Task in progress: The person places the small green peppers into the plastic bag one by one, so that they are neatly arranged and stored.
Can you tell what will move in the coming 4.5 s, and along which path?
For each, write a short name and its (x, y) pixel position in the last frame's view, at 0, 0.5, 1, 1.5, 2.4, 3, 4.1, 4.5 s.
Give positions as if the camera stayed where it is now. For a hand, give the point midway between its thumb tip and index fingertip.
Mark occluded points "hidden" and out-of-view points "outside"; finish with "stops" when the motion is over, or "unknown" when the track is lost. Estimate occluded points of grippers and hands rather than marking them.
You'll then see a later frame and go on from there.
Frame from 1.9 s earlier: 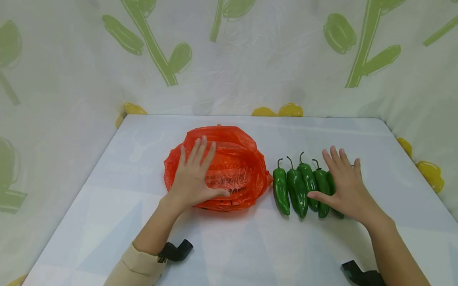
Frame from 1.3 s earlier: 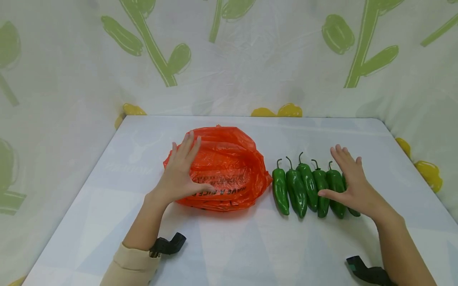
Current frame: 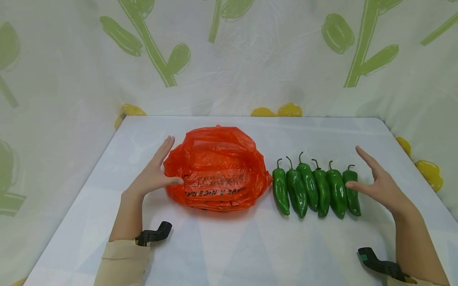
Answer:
small green pepper: (352, 191) (352, 191) (352, 191) (352, 191) (352, 192) (358, 186) (356, 177) (349, 171)
left hand: (177, 159) (174, 162) (176, 166) stops
right hand: (352, 166) (358, 169) (358, 175) (354, 178) (349, 180) (350, 178) (350, 168) (345, 163)

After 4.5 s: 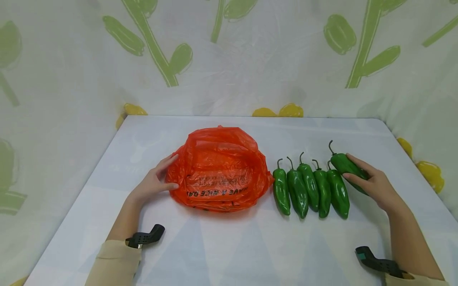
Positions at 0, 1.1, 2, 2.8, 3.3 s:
small green pepper: (351, 172) (311, 143) (269, 130) (230, 139) hidden
right hand: (347, 164) (306, 139) (262, 128) (223, 139) unknown

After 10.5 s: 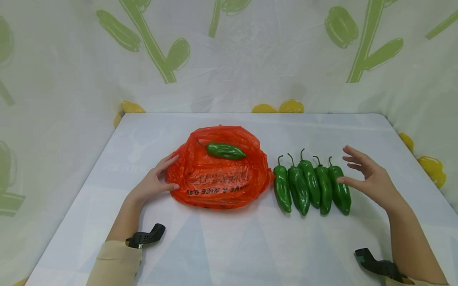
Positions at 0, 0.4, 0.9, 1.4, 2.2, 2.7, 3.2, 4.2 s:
small green pepper: (341, 189) (341, 189) (341, 189) (341, 189) (342, 183) (343, 182) (345, 178) (333, 165)
right hand: (341, 166) (343, 170) (339, 176) (336, 178) (337, 174) (335, 173) (338, 170) (326, 158)

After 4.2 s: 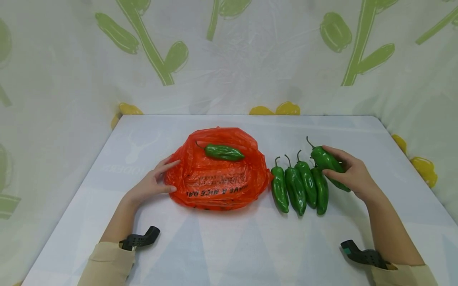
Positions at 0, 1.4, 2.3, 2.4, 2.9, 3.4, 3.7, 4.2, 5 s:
small green pepper: (329, 166) (289, 145) (257, 144) (253, 145) (234, 151) (223, 158) (224, 160) stops
right hand: (322, 159) (281, 141) (251, 145) (246, 145) (226, 152) (218, 158) (218, 159) stops

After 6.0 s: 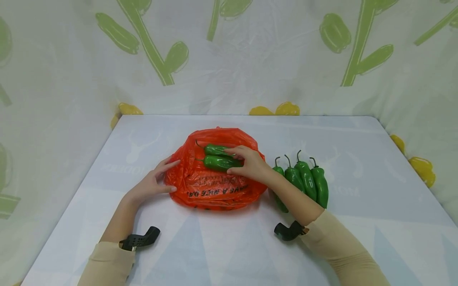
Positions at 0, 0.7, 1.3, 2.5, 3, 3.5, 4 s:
right hand: (224, 161) (235, 162) (259, 160) (304, 163) (318, 167) (321, 170) (319, 174)

